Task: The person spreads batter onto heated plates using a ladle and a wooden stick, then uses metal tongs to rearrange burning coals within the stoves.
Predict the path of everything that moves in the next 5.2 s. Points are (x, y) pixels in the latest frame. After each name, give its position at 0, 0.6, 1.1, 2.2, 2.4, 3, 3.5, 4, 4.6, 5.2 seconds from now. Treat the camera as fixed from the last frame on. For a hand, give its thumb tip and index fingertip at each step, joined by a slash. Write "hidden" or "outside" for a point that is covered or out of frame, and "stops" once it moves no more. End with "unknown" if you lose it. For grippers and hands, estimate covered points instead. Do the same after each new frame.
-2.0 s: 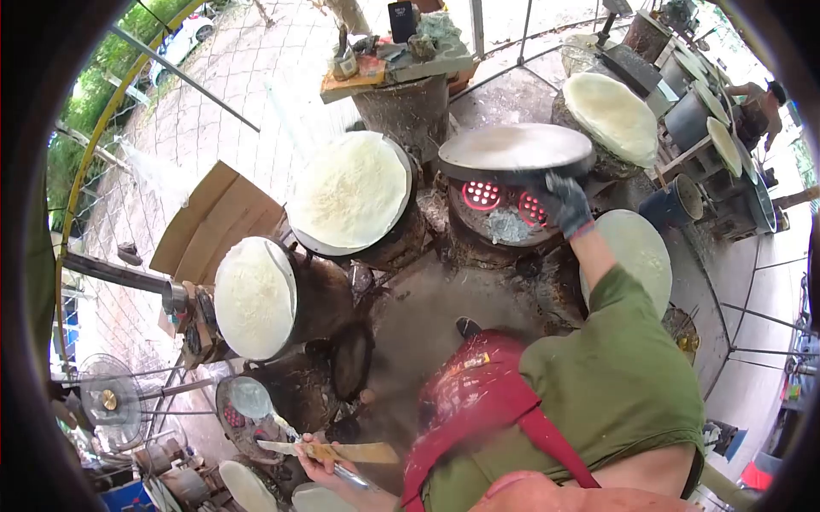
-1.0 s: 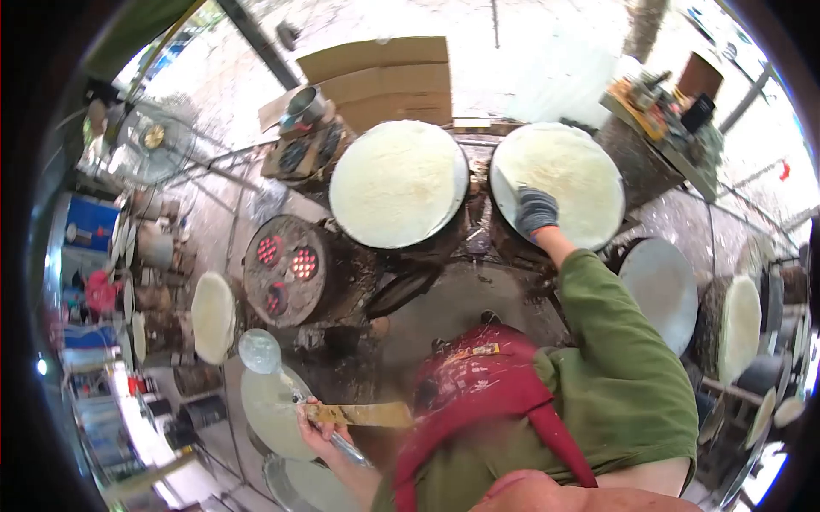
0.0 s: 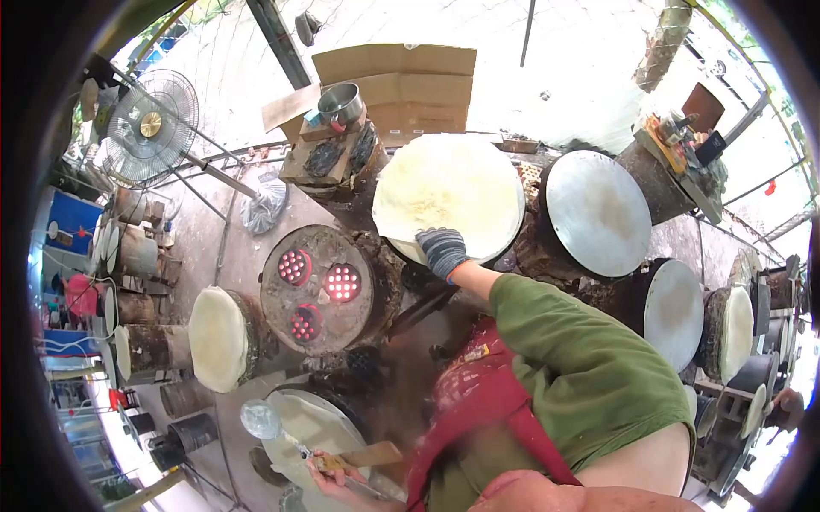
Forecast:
metal ladle: (292, 442) (327, 470) outside outside outside outside (305, 507) outside outside outside
long flat wooden stick: (346, 460) (375, 484) outside outside outside outside outside outside outside outside
round metal griddle plate: (423, 307) (423, 307) (423, 307) (423, 307) (423, 307) (423, 307) (425, 324) (430, 350) (246, 361) (311, 297)
thin round pale crepe: (446, 195) (446, 199) (426, 197) (164, 337) (211, 343) (218, 340) stops
left hand: (304, 465)/(313, 453) (351, 496)/(349, 480) outside outside outside outside outside outside outside outside
right hand: (427, 250)/(425, 239) (497, 179)/(511, 169) (440, 173)/(437, 155) (157, 369)/(154, 371) (214, 377)/(212, 376) (326, 426)/(320, 417) (410, 304)/(405, 307) (426, 333)/(426, 333) (206, 351)/(204, 343) (364, 303)/(364, 298)

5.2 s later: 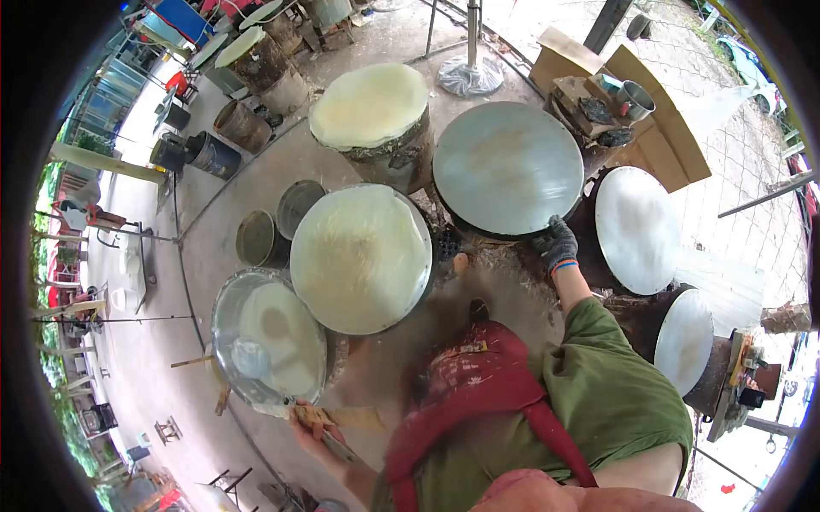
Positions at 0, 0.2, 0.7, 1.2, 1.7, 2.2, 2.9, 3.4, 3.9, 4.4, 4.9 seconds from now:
metal ladle: (275, 387) (265, 386) (251, 371) (285, 335) (301, 401) (214, 469) (283, 345) (551, 150) (464, 91) (396, 151) (404, 194)
long flat wooden stick: (320, 415) (305, 414) (239, 378) (332, 342) (356, 414) (309, 445) (475, 308) (592, 191) (555, 180) (562, 151) (538, 152)
left hand: (288, 411)/(298, 402) (272, 405)/(284, 398) (257, 383)/(265, 394) (286, 354)/(285, 356) (301, 414)/(309, 422) (230, 483)/(237, 487) (276, 361)/(288, 370) (550, 158)/(560, 172) (488, 125)/(479, 125) (425, 186)/(426, 190) (429, 222)/(431, 231)
right hand: (554, 217)/(551, 214) (566, 216)/(559, 210) (281, 406)/(279, 390) (348, 403)/(355, 390) (389, 451)/(395, 440) (372, 485)/(365, 471) (483, 381)/(498, 361) (595, 245)/(602, 233) (561, 195)/(561, 197) (570, 183)/(569, 178) (560, 178)/(555, 182)

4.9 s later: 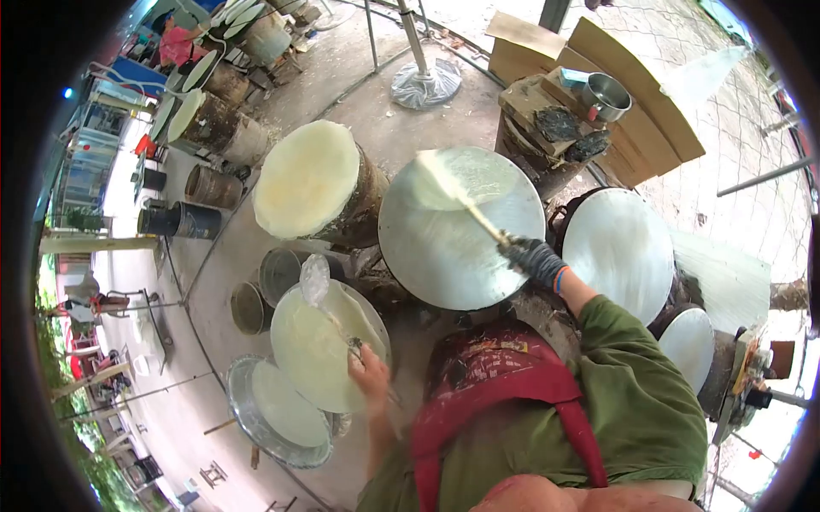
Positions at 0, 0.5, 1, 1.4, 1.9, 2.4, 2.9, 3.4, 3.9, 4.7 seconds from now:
metal ladle: (336, 323) (366, 323) (363, 327) (376, 259) (438, 330) (316, 359) (355, 374) (406, 370) (411, 375) (462, 231)
long flat wooden stick: (482, 218) (458, 231) (458, 194) (463, 194) (523, 276) (469, 293) (509, 256) (514, 272) (507, 202) (540, 260)
left hand: (365, 347)/(370, 351) (391, 348)/(397, 356) (384, 351)/(387, 358) (387, 294)/(379, 300) (428, 368)/(421, 369) (342, 394)/(344, 393) (381, 406)/(386, 406) (427, 405)/(431, 406) (434, 406)/(437, 409) (465, 245)/(468, 257)
right hand: (509, 246)/(506, 248) (513, 234)/(509, 232) (513, 214)/(503, 203) (520, 209)/(517, 206) (545, 308)/(534, 296) (470, 319)/(477, 315) (520, 301)/(524, 298) (537, 289)/(542, 285) (505, 221)/(515, 213) (550, 310)/(548, 298)

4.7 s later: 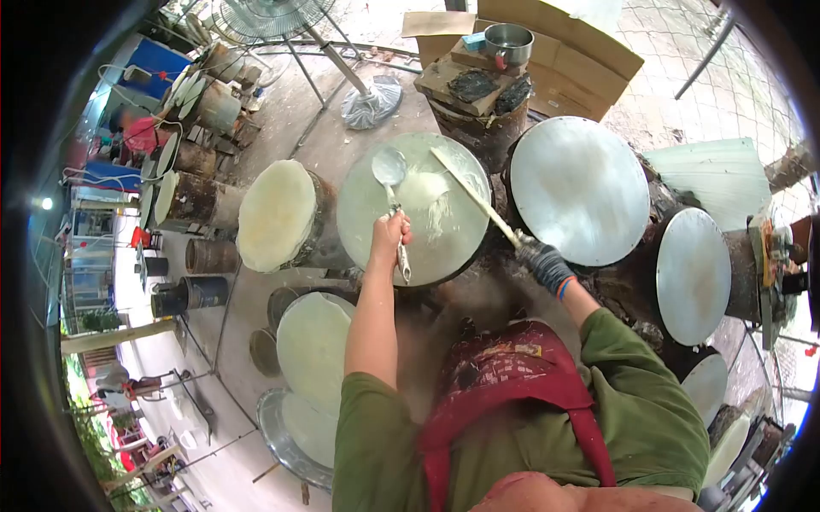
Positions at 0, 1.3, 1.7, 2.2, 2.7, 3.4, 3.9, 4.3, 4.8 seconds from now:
metal ladle: (392, 202) (356, 430) (330, 486) (317, 487) (321, 431) outside outside (440, 470) (733, 330)
long flat wooden stick: (484, 206) (668, 249) (667, 237) (597, 324) (406, 449) (387, 508) (424, 458) (562, 427) (707, 370)
round metal griddle plate: (579, 191) (595, 183) (599, 167) (584, 185) stops
left hand: (400, 214)/(407, 224) (352, 464)/(371, 455) (337, 506)/(346, 498) (331, 498)/(337, 496) (330, 444)/(332, 446) outside outside (421, 482)/(434, 487) (725, 338)/(714, 349)
right hand: (512, 251)/(509, 241) (633, 260)/(635, 247) (648, 232)/(646, 221) (567, 325)/(564, 313) (434, 483)/(433, 467) outside (463, 492)/(462, 481) (555, 469)/(568, 458) (674, 407)/(684, 402)

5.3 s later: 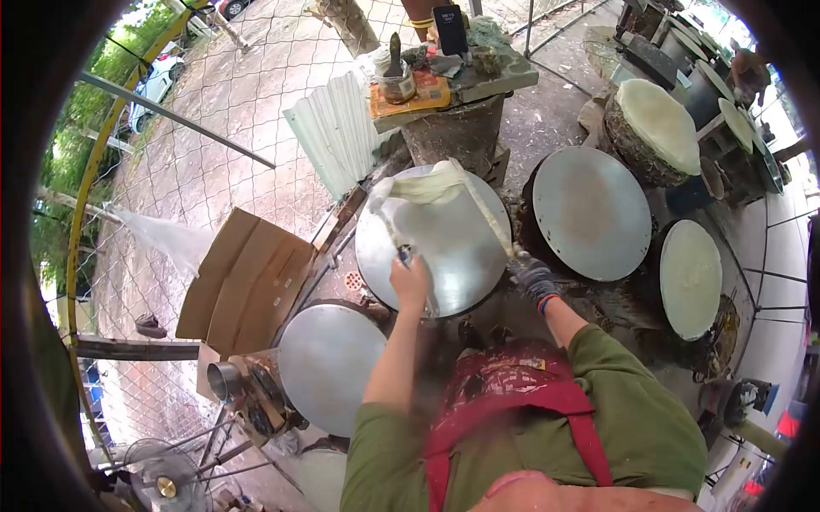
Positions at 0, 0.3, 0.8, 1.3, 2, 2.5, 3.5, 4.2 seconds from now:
metal ladle: (391, 230) (327, 257) (338, 314) (354, 336) (373, 345) (373, 354) (418, 336) (348, 411)
long flat wooden stick: (489, 220) (486, 220) (447, 222) (446, 223) (429, 240) (426, 207) (484, 286) (463, 315)
left hand: (416, 255)/(406, 255) (362, 282)/(356, 278) (369, 338)/(370, 337) (385, 351)/(387, 354) (405, 357)/(408, 362) (401, 366)/(405, 371) (426, 371)/(422, 369) (380, 429)/(381, 431)
right hand: (505, 261)/(507, 257) (500, 256)/(505, 247) (484, 250)/(484, 248) (479, 228)/(476, 223) (479, 222)/(474, 220) (478, 210)/(475, 210) (496, 311)/(485, 314) (477, 330)/(478, 320)

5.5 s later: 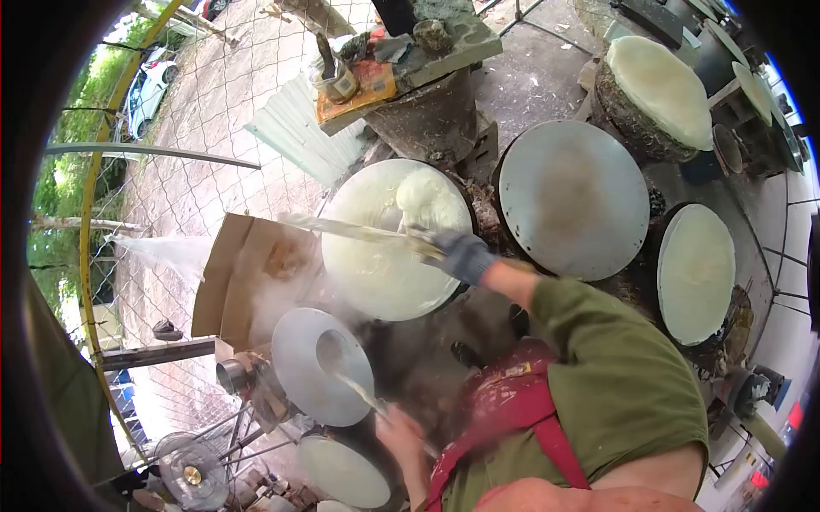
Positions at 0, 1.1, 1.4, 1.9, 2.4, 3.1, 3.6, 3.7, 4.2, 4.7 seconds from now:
metal ladle: (359, 389) (364, 256) (362, 300) (352, 275) (633, 185) (513, 163) (457, 231) (468, 233) (501, 259) (484, 278)
long flat wooden stick: (378, 237) (470, 276) (448, 295) (447, 337) (656, 209) (610, 198) (617, 193) (630, 189) (594, 198) (598, 203)
left hand: (392, 407)/(398, 406) (370, 271)/(374, 276) (375, 309)/(378, 308) (349, 308)/(369, 315) (634, 198)/(633, 208) (527, 213)/(525, 218) (485, 278)/(481, 272) (495, 274)/(494, 273) (529, 294)/(531, 297) (510, 309)/(509, 315)
right hand: (430, 250)/(433, 233) (469, 314)/(471, 306) (442, 319)/(443, 321) (464, 344)/(462, 322) (657, 275)/(667, 259) (625, 246)/(622, 242) (634, 231)/(633, 218) (641, 221)/(637, 212) (631, 229)/(624, 216) (639, 217)/(629, 209)

